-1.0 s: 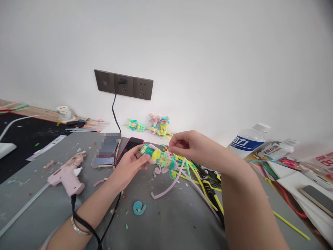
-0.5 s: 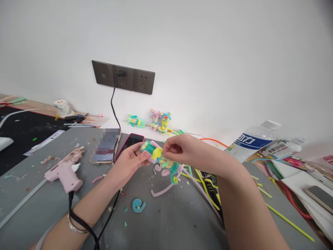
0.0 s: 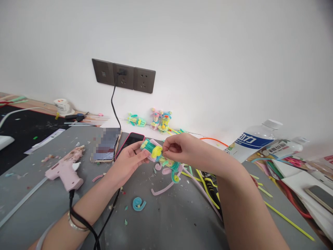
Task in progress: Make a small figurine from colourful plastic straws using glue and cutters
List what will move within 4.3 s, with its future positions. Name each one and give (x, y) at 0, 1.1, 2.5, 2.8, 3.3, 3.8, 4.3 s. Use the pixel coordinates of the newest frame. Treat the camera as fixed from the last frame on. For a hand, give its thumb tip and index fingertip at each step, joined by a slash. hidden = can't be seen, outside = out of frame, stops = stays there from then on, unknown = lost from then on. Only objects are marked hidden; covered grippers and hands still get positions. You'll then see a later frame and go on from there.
teal, yellow and pink figurine: (160, 156) (160, 155) (161, 155) (161, 155) (161, 155) (156, 143) (160, 149)
left hand: (152, 149)/(153, 146) (152, 149)/(152, 145) (152, 151)/(152, 144) (153, 151)/(151, 144) (152, 150)/(151, 143) (148, 148)/(145, 139) (159, 164)/(162, 152)
right hand: (167, 155)/(172, 160) (167, 153)/(171, 156) (169, 153)/(176, 155) (170, 153)/(178, 155) (171, 152)/(180, 152) (170, 137)/(172, 135) (164, 135)/(162, 133)

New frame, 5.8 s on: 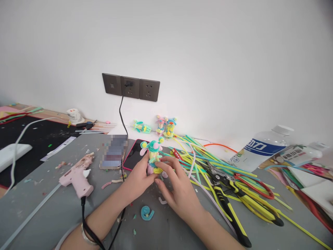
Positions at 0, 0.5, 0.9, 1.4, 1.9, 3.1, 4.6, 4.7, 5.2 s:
teal, yellow and pink figurine: (153, 156) (153, 156) (153, 156) (153, 156) (145, 150) (173, 148) (163, 153) (164, 151) (172, 152)
left hand: (162, 172)/(163, 151) (162, 171)/(163, 151) (161, 171)/(163, 152) (161, 170)/(162, 151) (159, 164)/(157, 153) (160, 163)/(159, 155) (159, 164)/(160, 164) (159, 165)/(161, 162) (157, 160)/(159, 156)
right hand: (159, 178)/(154, 165) (159, 178)/(154, 165) (159, 177)/(154, 165) (159, 177)/(154, 164) (164, 168)/(165, 160) (171, 158)/(170, 154) (162, 169)/(164, 165) (162, 167)/(164, 164) (174, 158)/(172, 158)

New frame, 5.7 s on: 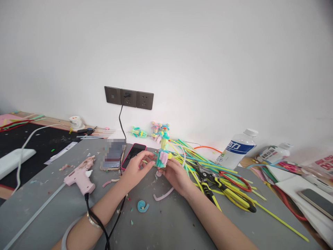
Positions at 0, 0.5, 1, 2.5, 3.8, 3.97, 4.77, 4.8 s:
teal, yellow and pink figurine: (163, 153) (161, 151) (166, 152) (170, 129) (183, 132) (186, 127) (175, 133) (173, 133)
left hand: (154, 162)/(155, 157) (156, 165)/(157, 158) (123, 145)/(123, 158) (139, 146)/(150, 148) (141, 147)/(151, 150) stops
right hand: (165, 159)/(161, 158) (159, 163)/(160, 157) (162, 159)/(164, 156) (168, 134)/(168, 134) (182, 139)/(185, 137) (183, 134)/(184, 133) (174, 141)/(175, 137) (173, 141)/(174, 137)

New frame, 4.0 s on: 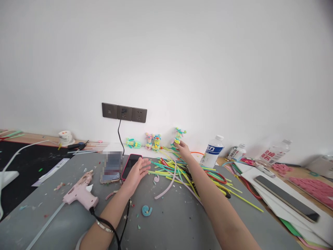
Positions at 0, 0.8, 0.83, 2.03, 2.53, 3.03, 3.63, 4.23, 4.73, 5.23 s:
teal, yellow and pink figurine: (178, 137) (169, 142) (168, 142) (166, 143) stops
green and yellow figurine: (133, 143) (133, 143) (133, 143) (133, 143) (133, 143) (133, 143) (133, 143) (131, 144) (148, 141) (158, 194)
left hand: (140, 158)/(149, 159) (141, 157)/(149, 160) (141, 157)/(149, 160) (145, 157)/(151, 162) (147, 157)/(151, 163) (147, 158)/(151, 163) (145, 157)/(149, 161) (143, 157)/(144, 166) (141, 157)/(142, 162) (142, 159)/(139, 157)
right hand: (174, 142)/(174, 141) (166, 149)/(167, 146) (166, 149)/(166, 146) (164, 146)/(165, 145) (165, 147)/(165, 145) (166, 146)/(166, 145) (169, 135)/(166, 133) (132, 144)/(134, 140) (145, 141)/(151, 144) (155, 187)/(167, 188)

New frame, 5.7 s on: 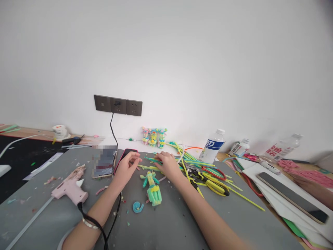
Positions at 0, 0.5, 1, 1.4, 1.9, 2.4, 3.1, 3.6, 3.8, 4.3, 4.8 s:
yellow and black cutting pliers: (198, 177) (198, 177) (198, 177) (198, 177) (198, 177) (198, 177) (199, 183) (234, 200) (226, 204) (159, 194) (158, 188)
teal fuzzy craft stem: (151, 160) (149, 161) (150, 167) (151, 168) (151, 162) (156, 169) (157, 168) (155, 166) (155, 165) (154, 162) (150, 161)
left hand: (141, 159)/(141, 158) (143, 165)/(144, 159) (148, 168)/(149, 168) (148, 167)/(147, 170) (141, 160)/(141, 163) (144, 164)/(144, 165) (145, 166)/(145, 167) (143, 163)/(142, 162) (144, 162)/(143, 162) (141, 159)/(140, 161) (137, 163)/(141, 155)
right hand: (156, 162)/(155, 161) (154, 163)/(151, 163) (152, 166)/(147, 166) (152, 164)/(150, 167) (158, 157)/(158, 162) (169, 153)/(167, 152) (198, 194)/(202, 174) (232, 202)/(237, 211) (244, 220)/(219, 214) (162, 183)/(157, 204) (162, 176)/(160, 195)

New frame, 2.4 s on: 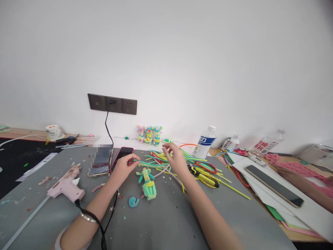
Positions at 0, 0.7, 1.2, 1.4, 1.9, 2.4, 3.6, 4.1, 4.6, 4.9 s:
yellow and black cutting pliers: (197, 174) (191, 176) (221, 190) (213, 192) (151, 186) (150, 181) (148, 153) (152, 158) (154, 154) (154, 152)
teal fuzzy craft stem: (151, 165) (152, 165) (150, 163) (150, 161) (149, 159) (146, 158) (140, 155) (143, 162) (145, 160) (147, 161)
left hand: (139, 161)/(139, 162) (140, 163)/(141, 163) (138, 160)/(138, 159) (139, 159)/(138, 159) (136, 156)/(136, 158) (133, 160)/(136, 152) (133, 158)/(136, 157) (136, 159)/(136, 156) (138, 160)/(137, 160) (138, 160)/(139, 160)
right hand: (163, 149)/(162, 149) (190, 187)/(195, 169) (220, 192)/(225, 200) (228, 206)/(208, 203) (156, 177)/(151, 197) (156, 171)/(154, 189) (153, 161)/(152, 152) (155, 167)/(152, 160) (156, 164)/(152, 154) (154, 159)/(153, 151)

